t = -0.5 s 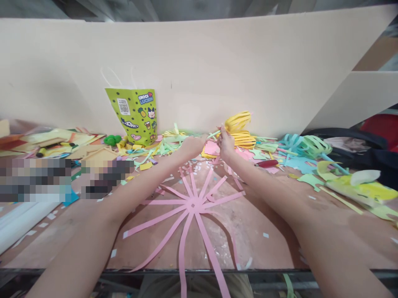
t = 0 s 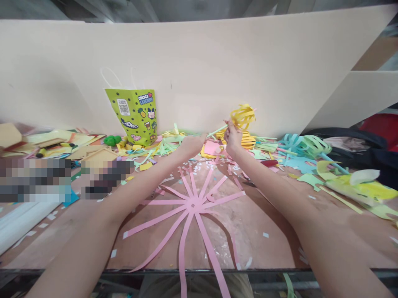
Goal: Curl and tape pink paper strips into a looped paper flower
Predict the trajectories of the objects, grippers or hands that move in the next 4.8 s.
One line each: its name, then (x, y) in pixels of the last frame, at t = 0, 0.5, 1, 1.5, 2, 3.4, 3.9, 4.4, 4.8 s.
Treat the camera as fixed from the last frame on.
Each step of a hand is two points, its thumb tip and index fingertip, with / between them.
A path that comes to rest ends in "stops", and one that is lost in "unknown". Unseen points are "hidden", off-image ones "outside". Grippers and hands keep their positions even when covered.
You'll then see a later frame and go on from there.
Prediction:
yellow paper flower on a stick: (239, 118) (239, 118) (240, 116) (235, 111) (242, 106) (231, 110) (232, 111) (234, 107) (242, 102)
right hand: (228, 117)/(223, 123) (227, 116)/(223, 121) (224, 116)/(222, 122) (220, 117)/(218, 117) (229, 107)/(229, 114) (215, 118)/(213, 120) (217, 118)/(218, 128) (221, 116)/(219, 119) (237, 105)/(234, 106)

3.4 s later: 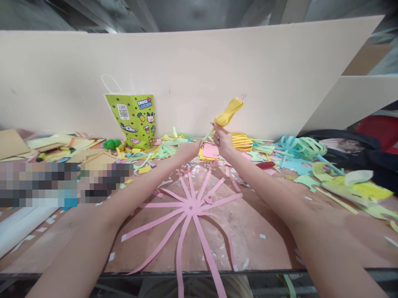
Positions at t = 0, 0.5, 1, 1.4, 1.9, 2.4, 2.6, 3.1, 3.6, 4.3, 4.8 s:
yellow paper flower on a stick: (228, 113) (228, 114) (230, 111) (237, 106) (226, 111) (237, 106) (233, 110) (238, 107) (255, 148) (255, 153) (255, 153)
right hand: (212, 122)/(211, 124) (214, 122)/(215, 131) (217, 120)/(216, 122) (233, 109)/(230, 110) (214, 122)/(211, 123) (230, 106)/(232, 117) (224, 113)/(219, 119) (217, 122)/(215, 130) (271, 150)/(271, 149) (236, 178)/(232, 178) (230, 183)/(226, 181)

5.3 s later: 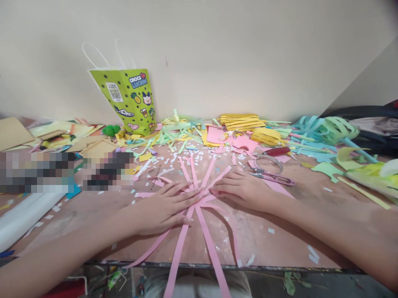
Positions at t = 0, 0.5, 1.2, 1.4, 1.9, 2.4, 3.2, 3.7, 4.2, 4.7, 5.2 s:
pink paper flower with radiating strips: (196, 199) (197, 195) (195, 194) (194, 195) (195, 192) (195, 193) (195, 193) (195, 192) (195, 191) (196, 197) (195, 194)
left hand: (190, 222)/(204, 196) (194, 211)/(204, 190) (207, 167)/(203, 176) (205, 167)/(201, 176) (205, 166)/(201, 174) (204, 170)/(203, 176) (209, 171)/(208, 180) (204, 161)/(194, 176) (202, 155)/(202, 149) (212, 175)/(202, 179) (210, 162)/(208, 166)
right hand: (221, 195)/(212, 192) (228, 179)/(223, 179) (209, 165)/(207, 164) (208, 164)/(207, 166) (209, 163)/(214, 173) (208, 165)/(211, 174) (208, 168)/(211, 180) (207, 172)/(206, 181) (205, 175)/(210, 183) (206, 173)/(207, 183) (211, 165)/(218, 166)

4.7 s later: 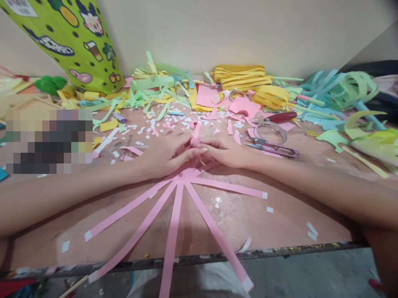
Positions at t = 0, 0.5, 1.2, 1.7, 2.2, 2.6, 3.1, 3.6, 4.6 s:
left hand: (201, 147)/(189, 153) (199, 130)/(197, 135) (191, 128)/(192, 120) (190, 131)/(190, 117) (190, 145)/(191, 149) (194, 151)/(185, 156) (191, 151)/(183, 157) (192, 145)/(184, 155) (194, 147)/(185, 154)
right hand: (194, 144)/(196, 159) (201, 135)/(210, 136) (203, 126)/(201, 117) (196, 131)/(200, 137) (198, 137)/(197, 142) (196, 145)/(193, 150) (194, 147)/(194, 153) (195, 144)/(193, 149) (194, 143)/(192, 148)

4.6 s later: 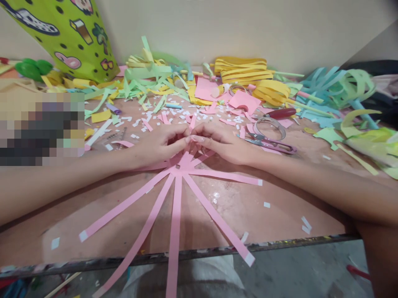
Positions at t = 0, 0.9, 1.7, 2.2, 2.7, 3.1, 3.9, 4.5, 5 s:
left hand: (192, 141)/(183, 149) (188, 145)/(182, 148) (190, 144)/(183, 149) (185, 132)/(180, 140) (189, 121)/(182, 131) (193, 125)/(190, 131) (195, 130)/(192, 141) (189, 124)/(170, 126) (193, 127)/(187, 119)
right hand: (193, 137)/(190, 142) (192, 142)/(193, 146) (192, 144)/(192, 147) (195, 137)/(190, 137) (199, 128)/(194, 121) (195, 133)/(192, 135) (200, 126)/(197, 145) (198, 131)/(194, 145) (202, 122)/(199, 138)

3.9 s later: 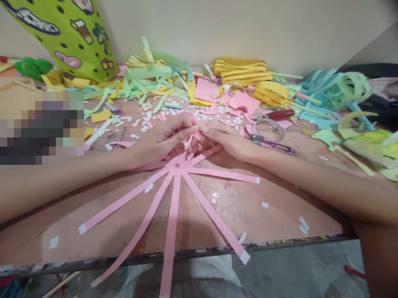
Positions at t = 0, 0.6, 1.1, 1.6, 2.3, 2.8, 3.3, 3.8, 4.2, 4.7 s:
left hand: (194, 131)/(192, 142) (188, 124)/(169, 126) (193, 128)/(187, 119) (195, 130)/(190, 122) (201, 135)/(194, 139) (200, 131)/(194, 138) (198, 130)/(193, 136) (198, 135)/(193, 140) stops
right hand: (200, 127)/(197, 145) (197, 132)/(193, 145) (202, 123)/(198, 139) (216, 104)/(206, 137) (197, 124)/(205, 137) (197, 128)/(204, 136) (199, 121)/(205, 133) (197, 129)/(201, 136) (196, 132)/(202, 137) (195, 132)/(200, 137)

